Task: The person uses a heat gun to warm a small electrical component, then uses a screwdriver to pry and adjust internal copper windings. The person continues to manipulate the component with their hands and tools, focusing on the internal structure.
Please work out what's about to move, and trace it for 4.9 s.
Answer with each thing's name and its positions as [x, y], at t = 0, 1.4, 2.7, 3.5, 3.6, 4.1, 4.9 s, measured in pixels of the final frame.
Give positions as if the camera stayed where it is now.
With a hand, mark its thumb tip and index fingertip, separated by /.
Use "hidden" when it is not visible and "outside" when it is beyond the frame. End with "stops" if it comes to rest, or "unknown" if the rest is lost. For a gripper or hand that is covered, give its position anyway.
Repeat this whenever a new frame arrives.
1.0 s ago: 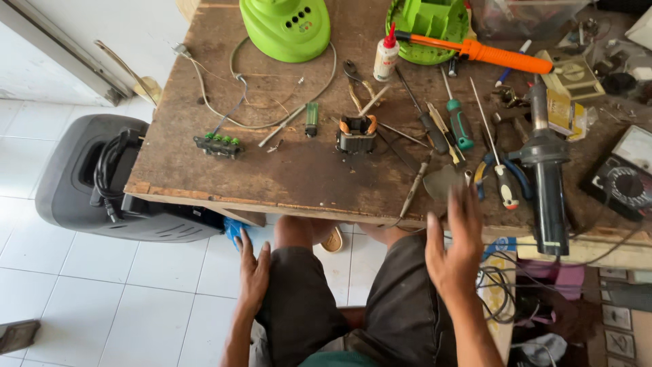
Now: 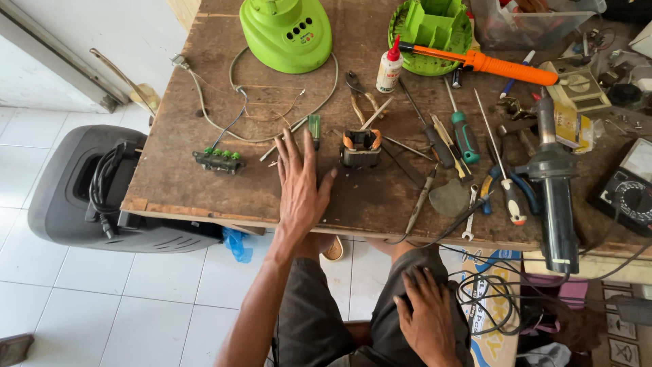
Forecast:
small dark component with thin wire: hidden [278, 167] [279, 203] [312, 217] [315, 219] [311, 216] [285, 222]
left hand: [333, 171]/[307, 131] [286, 164]/[282, 157] [275, 201]/[274, 197] [305, 216]/[305, 210] [309, 218]/[310, 214] [307, 219]/[306, 216] [273, 220]/[273, 218]
right hand: [397, 298]/[404, 274] [382, 177]/[387, 154] [336, 216]/[331, 215] [322, 231]/[317, 230] [335, 217]/[329, 214] [322, 208]/[317, 206] [315, 247]/[310, 239]

